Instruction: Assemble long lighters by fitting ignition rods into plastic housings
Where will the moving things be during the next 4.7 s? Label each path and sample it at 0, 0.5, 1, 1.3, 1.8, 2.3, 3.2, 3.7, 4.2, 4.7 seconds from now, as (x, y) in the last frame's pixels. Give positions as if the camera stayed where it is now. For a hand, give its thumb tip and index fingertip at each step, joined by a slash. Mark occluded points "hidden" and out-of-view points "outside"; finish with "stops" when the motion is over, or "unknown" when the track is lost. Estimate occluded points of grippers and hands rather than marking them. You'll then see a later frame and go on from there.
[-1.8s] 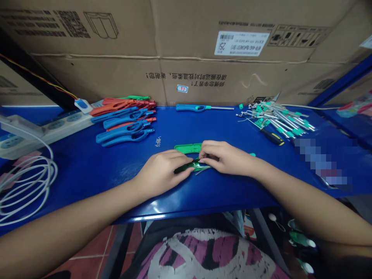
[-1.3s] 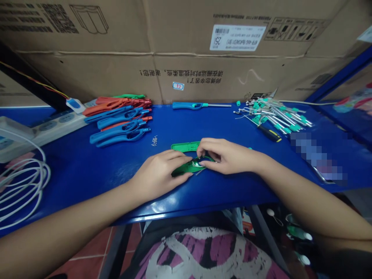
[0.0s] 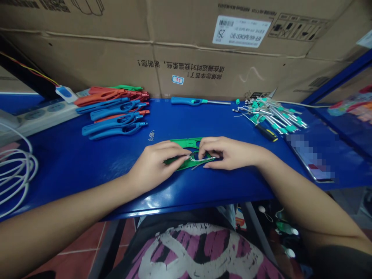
left hand: (189, 158)/(192, 156) (188, 159)/(192, 156) (187, 160)/(192, 158) (188, 163)/(193, 161) (187, 164)/(192, 161) (186, 164)/(192, 162) (186, 159)/(190, 158) (186, 156)/(189, 156) (186, 166)/(190, 158) (185, 166)/(191, 158)
right hand: (206, 166)/(201, 163) (202, 159)/(200, 159) (201, 159)/(198, 161) (202, 163)/(200, 162) (200, 160)/(200, 161) (201, 162)/(200, 162) (200, 161)/(199, 155) (195, 159)/(195, 159) (195, 156)/(195, 158) (198, 155)/(199, 158)

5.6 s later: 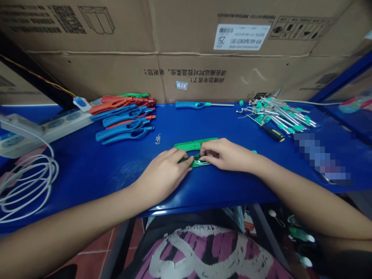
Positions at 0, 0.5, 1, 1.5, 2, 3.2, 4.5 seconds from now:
left hand: (191, 169)/(194, 161) (190, 167)/(192, 160) (190, 170)/(197, 163) (191, 169)/(197, 167) (192, 169)/(196, 168) (192, 170)/(198, 168) (192, 170)/(193, 163)
right hand: (202, 159)/(204, 160) (199, 159)/(205, 161) (205, 166)/(206, 163) (206, 165)/(210, 162) (212, 161)/(211, 163) (211, 161)/(209, 165) (199, 165)/(206, 163)

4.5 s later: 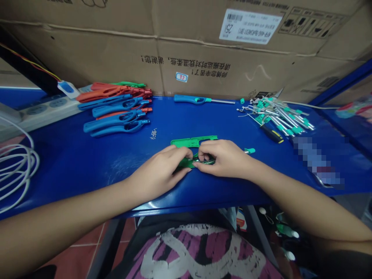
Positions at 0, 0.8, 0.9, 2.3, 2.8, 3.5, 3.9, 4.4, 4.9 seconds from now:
green lighter housing half with wiring: (189, 162) (190, 165) (189, 165) (193, 165) (193, 165) (195, 163) stops
left hand: (189, 168)/(191, 162) (191, 172)/(192, 165) (191, 172)/(193, 165) (192, 172)/(195, 166) (193, 172)/(194, 167) (192, 172)/(195, 164) (190, 171)/(200, 164) stops
right hand: (196, 164)/(204, 162) (199, 164)/(203, 168) (199, 164)/(203, 168) (200, 165)/(203, 169) (200, 166)/(201, 161) (197, 162)/(203, 159) (205, 159)/(206, 157) (204, 163)/(206, 163) (199, 166)/(206, 163)

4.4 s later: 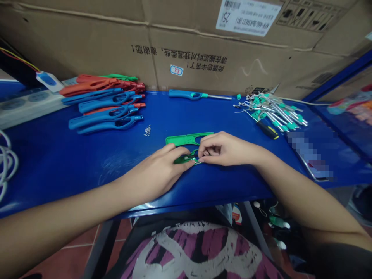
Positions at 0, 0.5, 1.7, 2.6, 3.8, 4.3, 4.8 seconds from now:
left hand: (186, 169)/(196, 164) (186, 169)/(196, 163) (187, 169)/(198, 164) (183, 171)/(195, 164) (187, 167)/(194, 158) (184, 166)/(190, 158) (181, 163)/(191, 159)
right hand: (201, 161)/(202, 161) (195, 164)/(202, 160) (199, 163)/(205, 159) (202, 161)/(208, 164) (201, 154)/(200, 159) (222, 115)/(222, 119) (259, 114)/(258, 114)

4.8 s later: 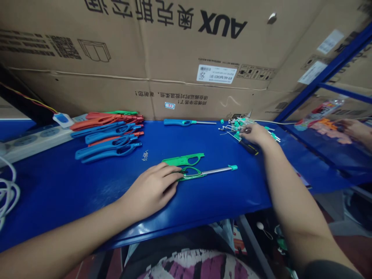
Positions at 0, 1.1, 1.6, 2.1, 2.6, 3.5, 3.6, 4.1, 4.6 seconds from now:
green lighter housing half with wiring: (186, 174) (184, 173) (183, 173) (182, 175) (181, 174) (178, 177) stops
small teal plastic trigger: hidden (217, 144) (217, 150) (214, 149) (213, 147) (184, 174) stops
left hand: (177, 183)/(185, 179) (181, 178)/(180, 180) (181, 181)/(180, 184) (180, 182)/(183, 174) (178, 181)/(182, 170) (178, 182)/(181, 175) (178, 182)/(180, 176) (179, 183)/(182, 173) (178, 184)/(182, 172)
right hand: (241, 135)/(240, 134) (221, 142)/(216, 142) (217, 154)/(215, 150) (212, 146)/(209, 146) (215, 148)/(220, 152) (191, 175)/(193, 177) (191, 176)/(193, 178) (191, 176)/(195, 179) (191, 179)/(191, 176)

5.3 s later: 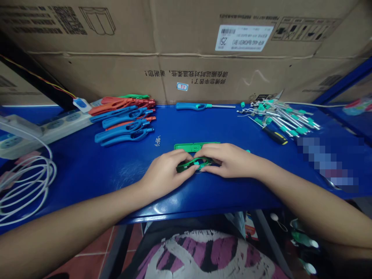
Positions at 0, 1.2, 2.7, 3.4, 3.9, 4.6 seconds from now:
green lighter housing half with wiring: (191, 164) (193, 163) (203, 162) (201, 163) stops
small teal plastic trigger: (198, 164) (202, 161) (206, 162) stops
left hand: (196, 167)/(193, 167) (194, 168)/(196, 160) (192, 176)/(205, 168) (191, 171)/(201, 168) stops
right hand: (202, 170)/(195, 162) (210, 167)/(203, 162) (236, 134)/(227, 131) (273, 121)/(263, 117) (262, 121)/(257, 119) (267, 117)/(261, 115)

